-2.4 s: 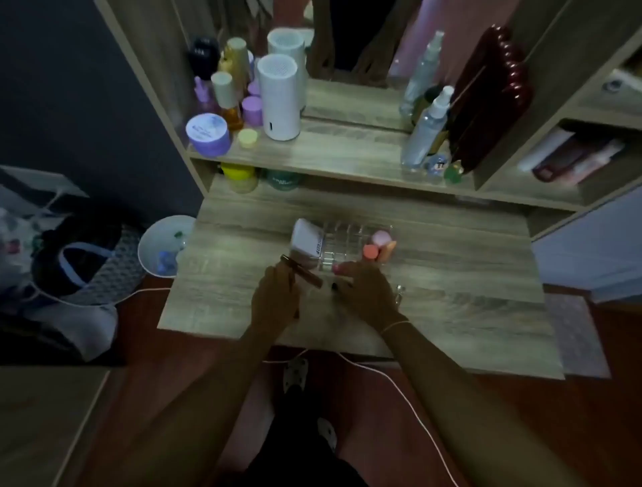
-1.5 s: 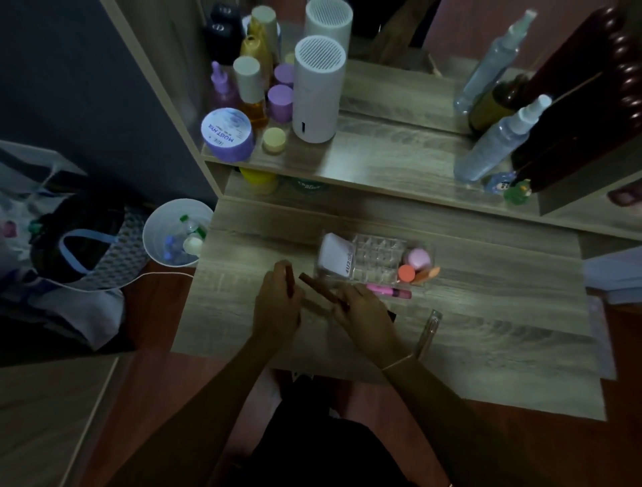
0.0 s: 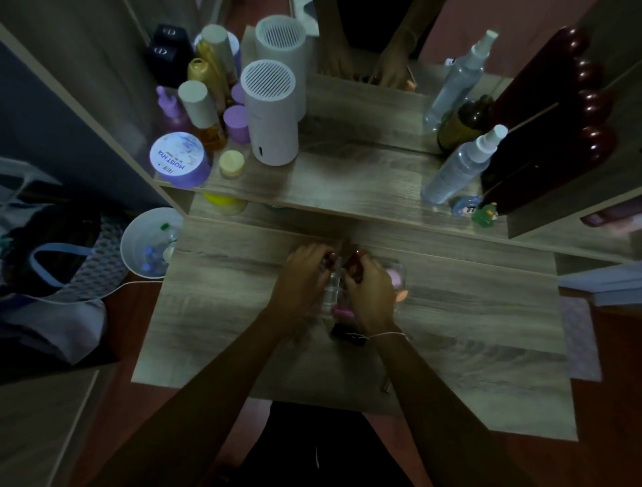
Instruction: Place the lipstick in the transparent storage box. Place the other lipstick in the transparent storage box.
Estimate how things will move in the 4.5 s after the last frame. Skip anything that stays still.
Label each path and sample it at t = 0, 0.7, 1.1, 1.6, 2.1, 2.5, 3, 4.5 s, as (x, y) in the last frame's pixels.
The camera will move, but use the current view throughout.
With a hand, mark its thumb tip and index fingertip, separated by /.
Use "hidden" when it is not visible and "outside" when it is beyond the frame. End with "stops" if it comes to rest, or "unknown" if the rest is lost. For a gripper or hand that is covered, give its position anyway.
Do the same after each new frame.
pink lipstick: (345, 313) (345, 313) (345, 313) (345, 313) (345, 313) (345, 313) (345, 313) (367, 314)
silver-capped lip gloss: (387, 383) (387, 383) (387, 383) (387, 383) (387, 383) (387, 383) (387, 383) (393, 357)
left hand: (329, 266)/(332, 251) (328, 269)/(329, 252) (329, 276)/(322, 255) (329, 320)/(327, 298) (323, 353)/(317, 308) (320, 351)/(316, 308) (322, 351)/(316, 309) (358, 336)/(358, 319)
right hand: (345, 273)/(352, 257) (344, 277)/(344, 265) (342, 270)/(345, 262) (344, 270)/(349, 258) (346, 274)/(350, 263) (344, 272)/(350, 260) (347, 276)/(353, 257) (387, 350)/(404, 333)

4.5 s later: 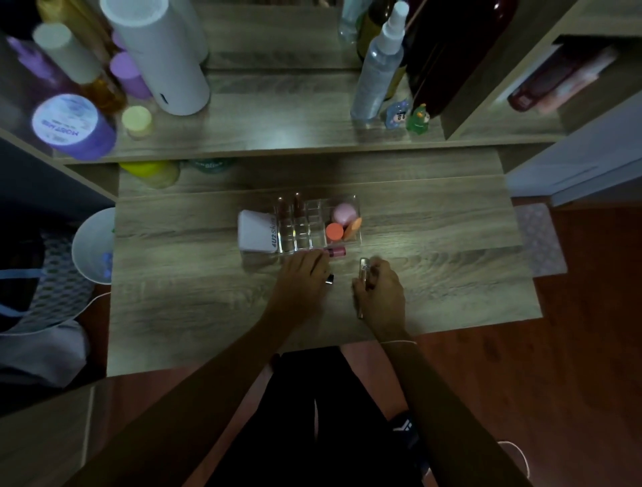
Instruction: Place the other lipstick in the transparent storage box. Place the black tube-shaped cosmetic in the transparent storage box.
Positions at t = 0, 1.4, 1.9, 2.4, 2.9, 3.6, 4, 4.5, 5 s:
pink lipstick: (330, 252) (273, 218) (278, 224) stops
silver-capped lip gloss: (362, 285) (330, 187) (323, 194) (319, 198) (316, 199) (310, 202) stops
black cosmetic tube: (327, 279) (327, 279) (327, 279) (327, 279) (327, 279) (317, 279) (321, 263) (311, 224) (307, 225)
left hand: (324, 274)/(322, 259) (288, 220)/(278, 213) (286, 229)/(281, 220) (288, 231)/(284, 223) (288, 231)/(281, 222) (288, 286)/(282, 264) (292, 291)/(285, 265) (295, 293)/(282, 259) (297, 291)/(282, 258)
right hand: (357, 281)/(370, 262) (319, 200)/(324, 182) (319, 208)/(318, 192) (318, 212)/(315, 195) (319, 215)/(315, 199) (322, 295)/(317, 275) (316, 273)/(321, 263) (307, 234)/(309, 221) (305, 232)/(305, 217)

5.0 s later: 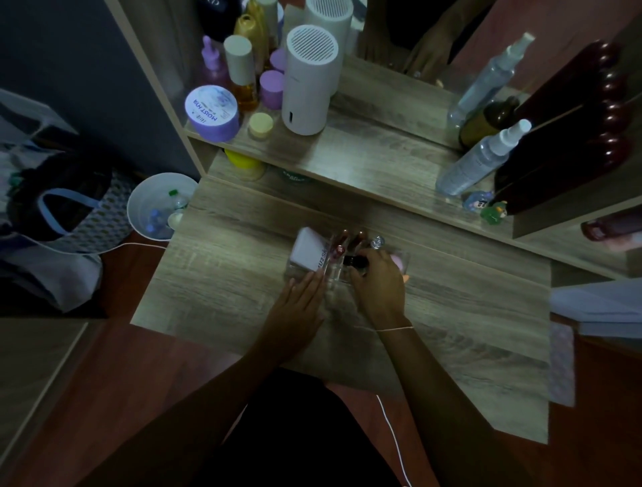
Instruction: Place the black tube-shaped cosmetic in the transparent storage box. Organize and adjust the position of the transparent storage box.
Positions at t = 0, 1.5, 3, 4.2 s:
left hand: (323, 317)/(321, 282) (311, 322)/(311, 294) (330, 305)/(322, 268) (420, 319)/(419, 284)
right hand: (354, 268)/(358, 255) (372, 312)/(371, 307) (395, 324)/(426, 309) (489, 334)/(520, 320)

